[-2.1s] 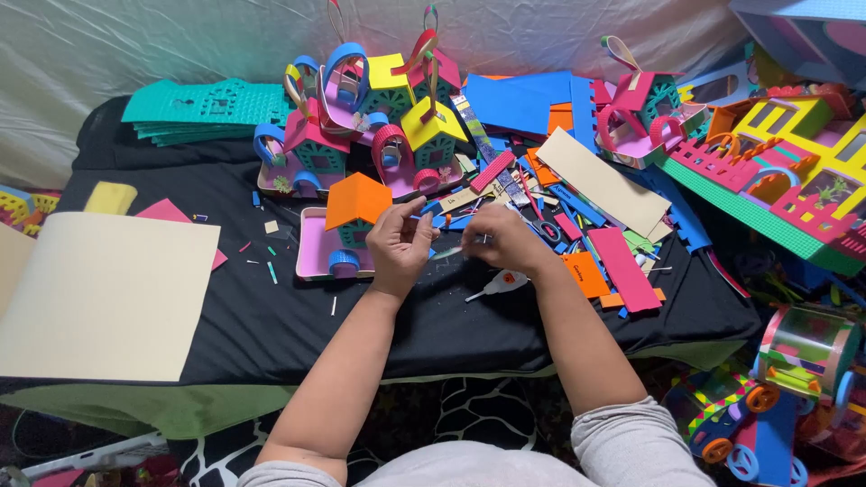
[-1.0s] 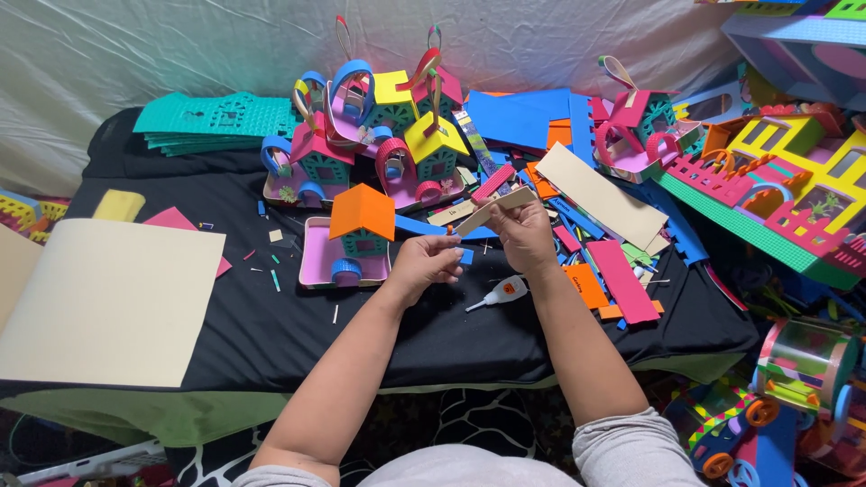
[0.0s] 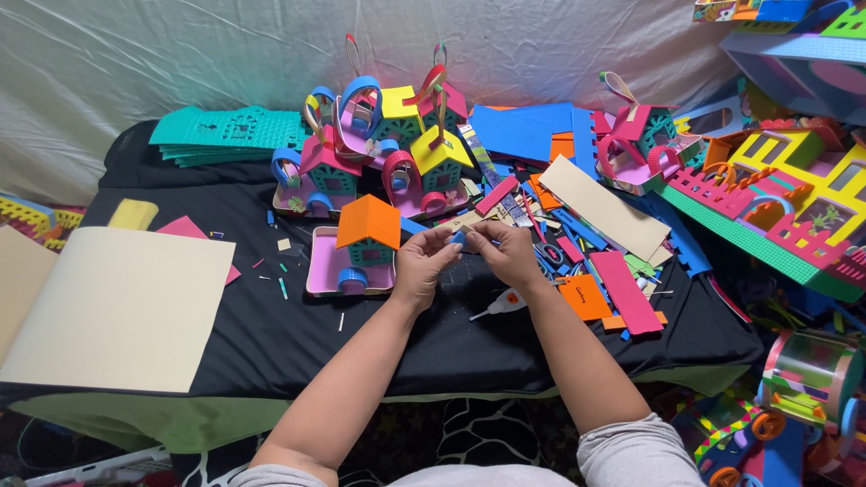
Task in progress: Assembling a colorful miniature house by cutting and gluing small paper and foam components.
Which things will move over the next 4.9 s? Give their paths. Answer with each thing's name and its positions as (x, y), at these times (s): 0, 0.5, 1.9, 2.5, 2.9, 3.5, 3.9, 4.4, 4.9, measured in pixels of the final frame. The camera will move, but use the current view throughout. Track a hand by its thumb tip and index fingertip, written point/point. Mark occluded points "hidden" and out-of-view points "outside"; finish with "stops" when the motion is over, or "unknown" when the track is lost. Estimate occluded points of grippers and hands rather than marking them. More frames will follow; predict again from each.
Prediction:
beige cardboard strip with printed back: (471, 231) (466, 232) (463, 241) (462, 240) (462, 239) (460, 239) (479, 223) (487, 222) (477, 227)
small blue foam piece: (457, 238) (458, 240) (459, 246) (458, 249) (459, 250) (457, 249) (467, 258) (457, 272) (447, 288)
left hand: (461, 245)/(452, 229) (461, 244)/(454, 234) (463, 249)/(457, 240) (457, 246)/(451, 242) (459, 246)/(452, 243) (456, 243)/(449, 243) (466, 255)/(458, 242) (451, 266)/(462, 264) (431, 276)/(433, 263)
right hand: (466, 231)/(461, 233) (466, 228)/(463, 227) (473, 236)/(466, 235) (471, 247)/(464, 241) (470, 249)/(462, 241) (466, 249)/(459, 241) (487, 232)/(482, 224) (505, 228)/(489, 222) (492, 231)/(486, 234)

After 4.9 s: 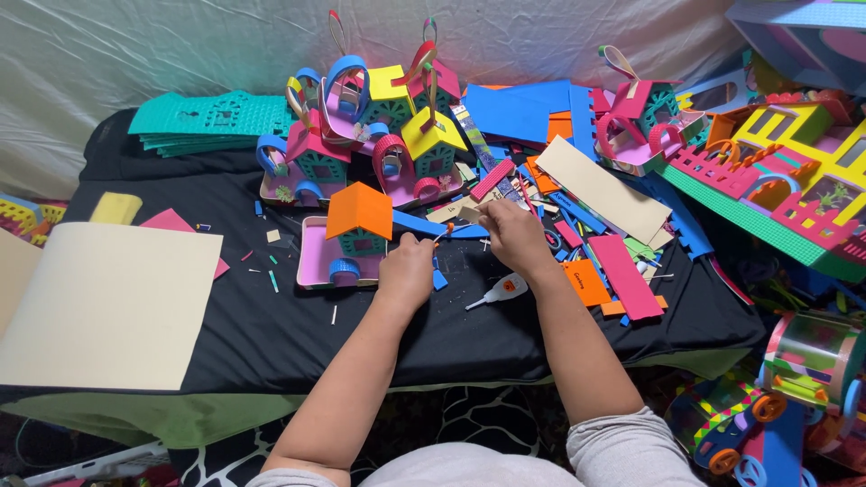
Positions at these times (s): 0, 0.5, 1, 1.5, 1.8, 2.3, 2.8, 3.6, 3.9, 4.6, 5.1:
beige cardboard strip with printed back: (471, 214) (461, 220) (463, 232) (460, 228) (462, 225) (461, 226) (467, 224) (465, 225) (466, 231) (476, 249) (474, 265)
small blue foam piece: (434, 261) (454, 243) (446, 234) (444, 233) (450, 232) (449, 231) (455, 237) (456, 239) (455, 241) (453, 241) (449, 236)
left hand: (425, 265)/(427, 251) (455, 250)/(451, 232) (450, 239)/(445, 224) (450, 237)/(444, 227) (453, 240)/(450, 223) (455, 241)/(453, 225) (461, 247)/(453, 233) (455, 240)/(454, 232) (450, 238)/(449, 231) (450, 238)/(448, 231) (445, 234)/(443, 228)
right hand: (486, 218)/(480, 221) (474, 227)/(462, 220) (463, 231)/(454, 220) (465, 231)/(455, 222) (464, 226)/(457, 222) (461, 226)/(456, 225) (460, 225)/(462, 228) (462, 225)/(461, 230) (464, 228)/(459, 227) (460, 232)/(457, 227) (455, 241)/(450, 223)

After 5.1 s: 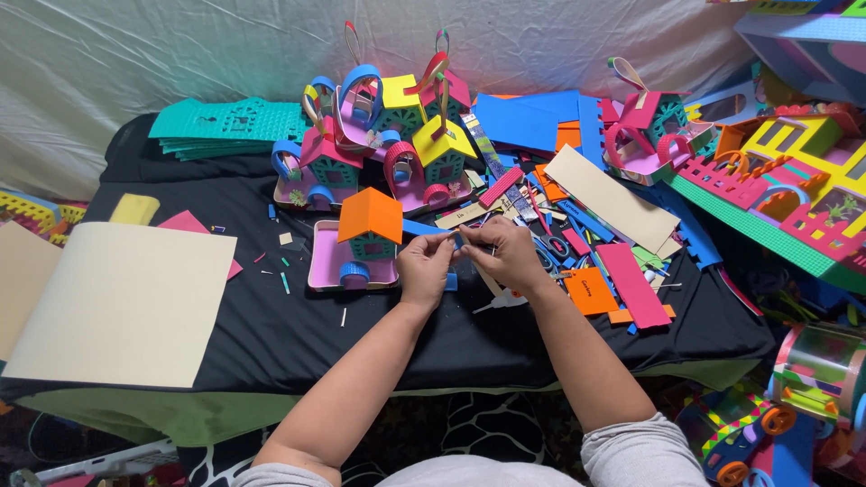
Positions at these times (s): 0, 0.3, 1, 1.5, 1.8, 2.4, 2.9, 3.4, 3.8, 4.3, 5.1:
beige cardboard strip with printed back: (482, 271) (470, 278) (463, 241) (466, 242) (469, 242) (475, 240) (478, 238) (470, 239) (498, 215) (484, 222) (470, 233)
small blue foam piece: (451, 283) (451, 283) (451, 283) (451, 283) (451, 283) (451, 283) (451, 283) (451, 283) (452, 282) (460, 250) (463, 248)
left hand: (454, 240)/(451, 234) (449, 237)/(444, 232) (457, 241)/(455, 238) (457, 253)/(462, 246) (463, 255)/(461, 242) (467, 256)/(470, 243) (470, 252)/(468, 245) (469, 254)/(464, 235) (449, 273)/(451, 257) (458, 254)/(454, 243) (464, 252)/(460, 243)
right hand: (464, 247)/(459, 229) (454, 254)/(455, 227) (457, 248)/(463, 224) (471, 260)/(464, 234) (473, 260)/(464, 230) (479, 256)/(472, 206) (479, 249)/(481, 199) (476, 247)/(463, 215) (506, 222)/(496, 200) (488, 226)/(478, 215) (470, 236)/(466, 232)

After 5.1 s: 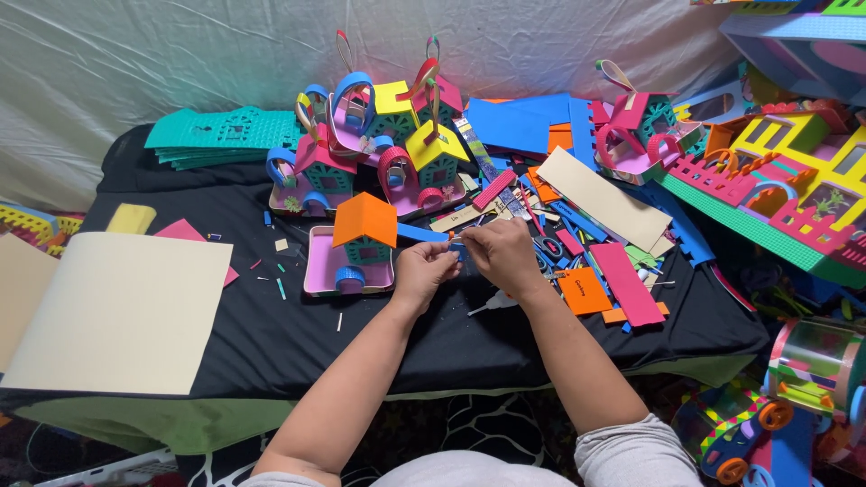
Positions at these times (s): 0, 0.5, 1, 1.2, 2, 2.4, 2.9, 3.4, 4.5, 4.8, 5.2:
beige cardboard strip with printed back: (463, 235) (465, 235) (477, 264) stops
small white glue bottle: (501, 299) (501, 299) (502, 301) (503, 293) (503, 281) (508, 197) (497, 203) (490, 210) (484, 215) stops
right hand: (463, 238)/(460, 235) (471, 229)/(465, 232) (506, 317)/(500, 296) (506, 306)/(499, 293) (507, 292)/(506, 277) (509, 199)/(510, 188) (503, 197)/(501, 175) (491, 209)/(495, 184) (482, 214)/(485, 189) stops

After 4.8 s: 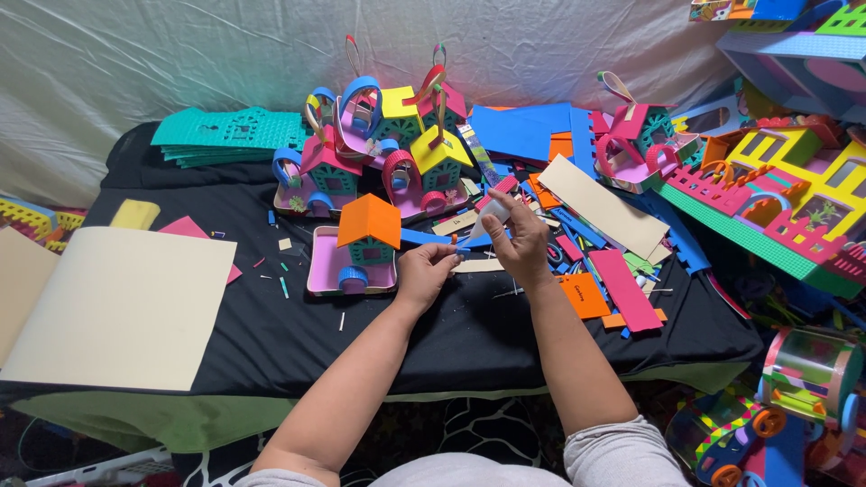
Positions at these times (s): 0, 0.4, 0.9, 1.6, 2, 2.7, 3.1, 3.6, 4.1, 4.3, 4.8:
beige cardboard strip with printed back: (480, 265) (480, 265) (480, 265) (480, 265) (472, 265) (478, 225) (479, 227) (475, 231) stops
small white glue bottle: (491, 216) (492, 216) (496, 217) (495, 246) (475, 296) stops
left hand: (460, 256)/(457, 248) (459, 257)/(456, 248) (456, 256)/(455, 247) (444, 243)/(443, 235) stops
right hand: (488, 217)/(491, 190) (488, 216)/(491, 191) (491, 216)/(495, 190) (487, 240)/(485, 224) (465, 263)/(467, 259) (479, 224)/(478, 222) (474, 231)/(471, 233) (476, 234)/(469, 237) (474, 237)/(467, 238) stops

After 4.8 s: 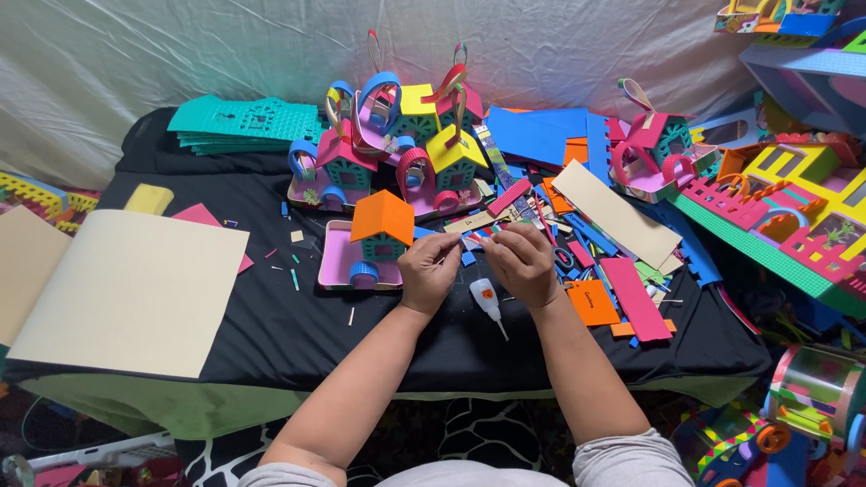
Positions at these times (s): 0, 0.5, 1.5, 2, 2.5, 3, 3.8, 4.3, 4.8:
right hand: (483, 242)/(478, 242) (484, 241)/(478, 241) (484, 241)/(476, 239) (481, 239)/(475, 239) (477, 242)/(474, 244) (477, 243)/(471, 245) (482, 242)/(471, 240) (492, 241)/(486, 220) (529, 239)/(558, 197)

